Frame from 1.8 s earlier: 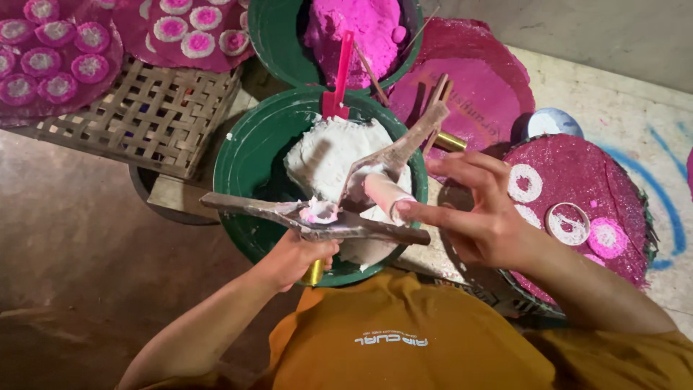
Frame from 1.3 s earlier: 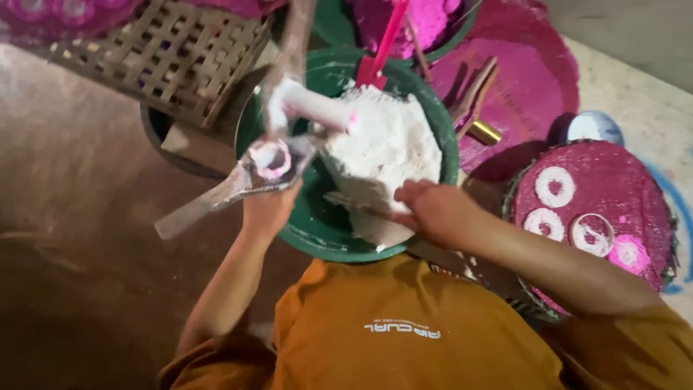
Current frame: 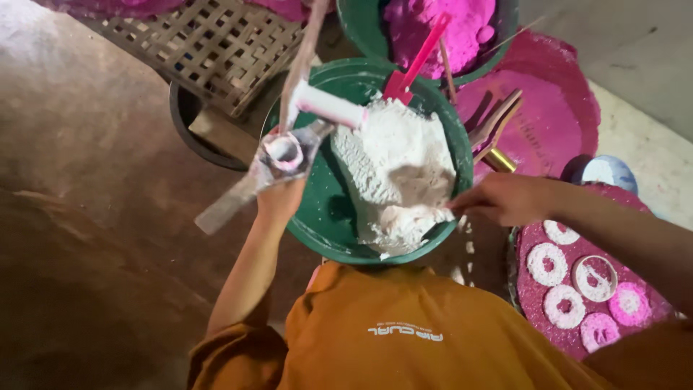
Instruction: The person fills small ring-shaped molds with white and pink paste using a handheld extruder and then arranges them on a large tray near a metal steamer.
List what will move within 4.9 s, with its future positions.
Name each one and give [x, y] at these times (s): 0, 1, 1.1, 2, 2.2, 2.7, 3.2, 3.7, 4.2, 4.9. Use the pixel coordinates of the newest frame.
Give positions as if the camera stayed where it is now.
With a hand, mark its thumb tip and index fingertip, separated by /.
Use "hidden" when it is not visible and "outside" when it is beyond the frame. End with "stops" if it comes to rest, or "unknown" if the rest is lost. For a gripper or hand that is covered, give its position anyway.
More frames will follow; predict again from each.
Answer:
wooden extruder press with large brass barrel (white paste): [290, 139] [350, 158] [357, 152] [355, 160] [351, 163] [323, 131] [337, 151] [312, 99] [322, 87] [492, 239]
wooden spatula for white paste: [448, 208] [408, 167] [386, 162] [400, 175] [372, 186] [375, 158] [369, 172] [361, 177] [370, 168] [406, 207]
left hand: [315, 149]/[292, 131] [356, 184]/[346, 142] [374, 179]/[364, 142] [351, 170]/[353, 126] [366, 170]/[362, 125] [342, 140]/[340, 114] [343, 169]/[330, 124] [324, 102]/[297, 63] [327, 109]/[304, 68] [441, 261]/[467, 226]
right hand: [465, 214]/[442, 210] [473, 195]/[449, 169] [436, 166]/[420, 148] [452, 193]/[440, 179] [402, 197]/[394, 181] [413, 169]/[419, 157] [401, 196]/[386, 172] [370, 194]/[369, 167] [373, 181]/[372, 166] [648, 248]/[643, 178]

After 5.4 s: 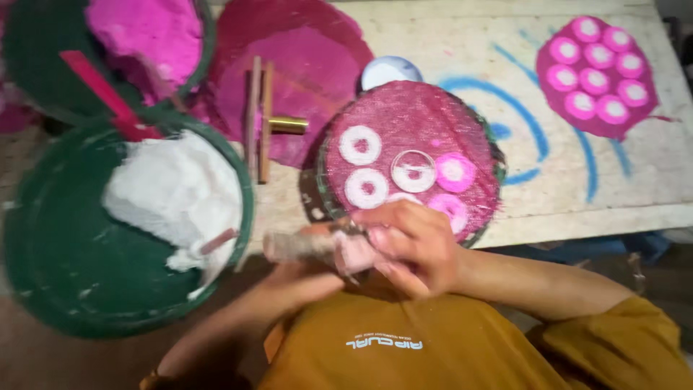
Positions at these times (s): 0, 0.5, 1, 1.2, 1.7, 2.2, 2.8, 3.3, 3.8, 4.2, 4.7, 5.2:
wooden extruder press with large brass barrel (white paste): [346, 247] [469, 153] [468, 125] [460, 131] [438, 128] [457, 153] [546, 171] [568, 174] [550, 163] [520, 160] [542, 174] [558, 175]
small white ring mold: [413, 171] [413, 171] [413, 171] [413, 171] [413, 171] [413, 171] [414, 164] [412, 102] [412, 102] [366, 163] stops
round woven tray with pink mesh liner: [409, 168] [409, 168] [409, 168] [409, 168] [409, 168] [409, 168] [409, 168] [409, 168] [418, 153] [411, 152] stops
left hand: [372, 254]/[369, 221] [360, 100]/[410, 42] [391, 55]/[416, 45] [382, 65]/[405, 65] [365, 61]/[386, 65] [394, 79]/[428, 80] [422, 183]/[409, 124] [403, 93]/[379, 63] [352, 182]/[325, 156] [384, 175]/[368, 128] [388, 130]/[384, 128] outside
right hand: [381, 267]/[369, 227] [542, 173]/[477, 207] [533, 145]/[503, 182] [511, 150]/[488, 184] [471, 154]/[460, 177] [508, 172]/[487, 203] [587, 222]/[512, 194] [605, 235]/[524, 203] [590, 227]/[523, 190] [559, 215]/[496, 183] [573, 240]/[513, 201] [588, 241]/[524, 203]

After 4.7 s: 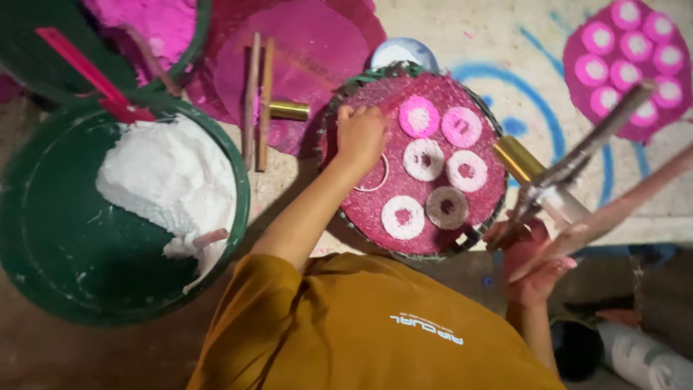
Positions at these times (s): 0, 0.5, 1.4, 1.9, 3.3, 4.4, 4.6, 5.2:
wooden extruder press with large brass barrel (white paste): [547, 195] [564, 197] [569, 200] [528, 185] [389, 106] [563, 147] [553, 156] [388, 170]
small white ring mold: [366, 169] [366, 169] [368, 152] [380, 137] [373, 142] [375, 152] [367, 185] [361, 196]
left hand: [387, 133]/[383, 131] outside [353, 133]/[349, 130] [371, 118]/[358, 116] [307, 52]/[322, 55] [373, 186]/[360, 116] [365, 214]/[355, 149] [270, 127]/[309, 135]
right hand: [572, 271]/[515, 219] [588, 273]/[526, 221] [584, 275]/[531, 220] [550, 238]/[504, 210] [415, 119]/[423, 139] [615, 197]/[538, 181] [608, 201]/[534, 190] [426, 171]/[441, 204]

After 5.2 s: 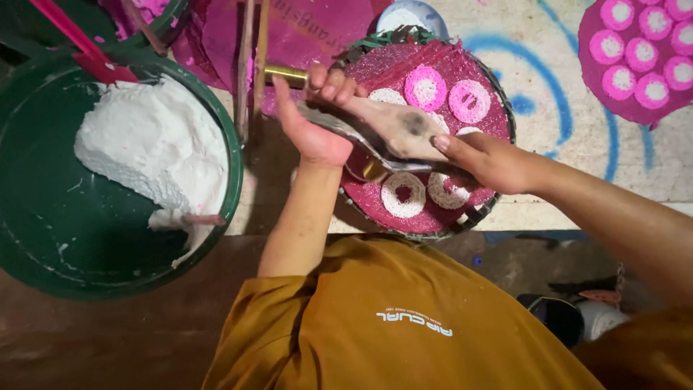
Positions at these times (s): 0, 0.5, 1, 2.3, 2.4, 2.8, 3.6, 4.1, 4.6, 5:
wooden extruder press with large brass barrel (white paste): [398, 135] [389, 138] [375, 132] [554, 148] [557, 148] [560, 149] [555, 149] [558, 152] [553, 151] [553, 155]
small white ring mold: [366, 165] [366, 165] [366, 165] [374, 152] [375, 149] [376, 147] [370, 151] stops
left hand: [273, 78]/[316, 91] [280, 97]/[312, 111] [259, 79]/[293, 100] [390, 129]/[388, 128] [385, 128]/[384, 127] [399, 145]/[395, 136] outside [381, 149]/[399, 126] [376, 162]/[395, 139] [372, 169]/[378, 127]
right hand: [438, 139]/[449, 176] [424, 147]/[434, 158] [408, 146]/[410, 144] [580, 190]/[525, 178] [581, 190]/[526, 180] [581, 193]/[530, 182] [574, 193]/[526, 187] [576, 194]/[529, 186] [573, 194]/[525, 186] [569, 195]/[522, 187]

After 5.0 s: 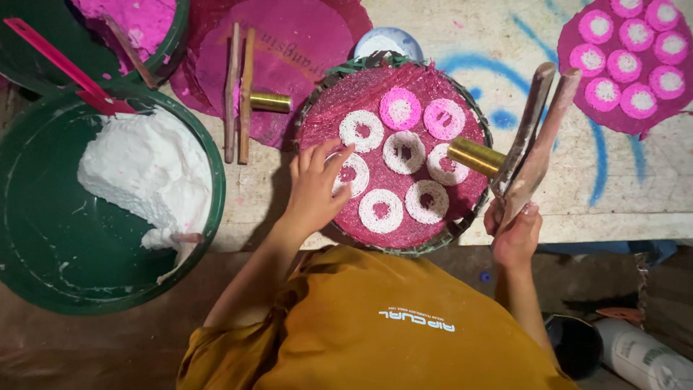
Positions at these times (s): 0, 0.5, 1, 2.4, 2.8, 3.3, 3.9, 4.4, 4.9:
wooden extruder press with large brass barrel (white paste): [515, 167] [509, 165] [489, 109] [271, 42] stops
wooden extruder press with slim brass barrel (pink paste): [243, 100] [243, 100] [243, 100] [267, 38] [342, 135] [360, 106] [344, 147] [346, 148] [362, 149]
small white ring mold: [345, 175] [347, 177] [279, 188] [258, 212] stops
left hand: [347, 188]/[350, 148] [359, 202]/[346, 147] [293, 207]/[255, 167] [253, 208]/[244, 188] [270, 45]/[294, 50] [296, 38]/[307, 57] [266, 78]/[279, 96] [273, 90]/[284, 107] [306, 147]/[322, 144]
right hand: [539, 205]/[497, 200] [533, 201]/[494, 202] [507, 148]/[475, 158] [327, 91]/[306, 79] [411, 151]/[414, 193] [397, 114]/[408, 137] [390, 151]/[406, 186] [383, 154]/[396, 167] [401, 156]/[396, 174]

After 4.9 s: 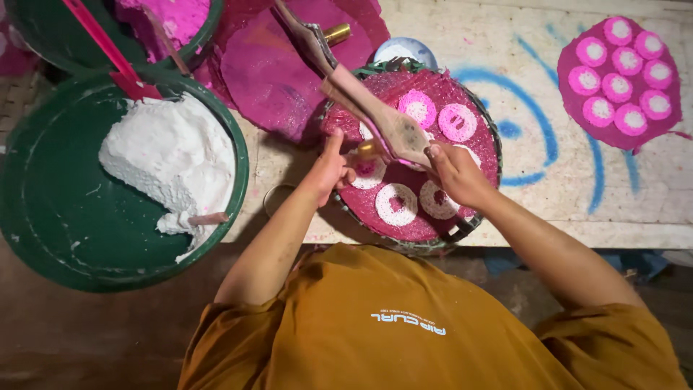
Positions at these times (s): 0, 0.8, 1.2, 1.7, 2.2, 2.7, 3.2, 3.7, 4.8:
wooden extruder press with slim brass barrel (pink paste): [398, 139] [353, 328] [126, 281] [96, 145] [31, 144] [6, 135] outside outside [36, 157]
wooden spatula for pink paste: [166, 41] [166, 41] [166, 41] [166, 41] [166, 41] [177, 35] hidden hidden [125, 85]
left hand: [341, 137]/[351, 137] [341, 326]/[352, 287] [120, 282]/[150, 247] [113, 187]/[128, 183] [107, 186]/[115, 184] [45, 154]/[37, 145] [34, 155]/[21, 146] [27, 156]/outside [84, 158]/[60, 120]
right hand: [434, 147]/[425, 165] [398, 320]/[379, 246] [214, 281]/[233, 254] [120, 85]/[67, 51] [107, 89]/[52, 117] [153, 17]/[165, 13] outside [148, 23]/[156, 25] [77, 140]/[53, 132]

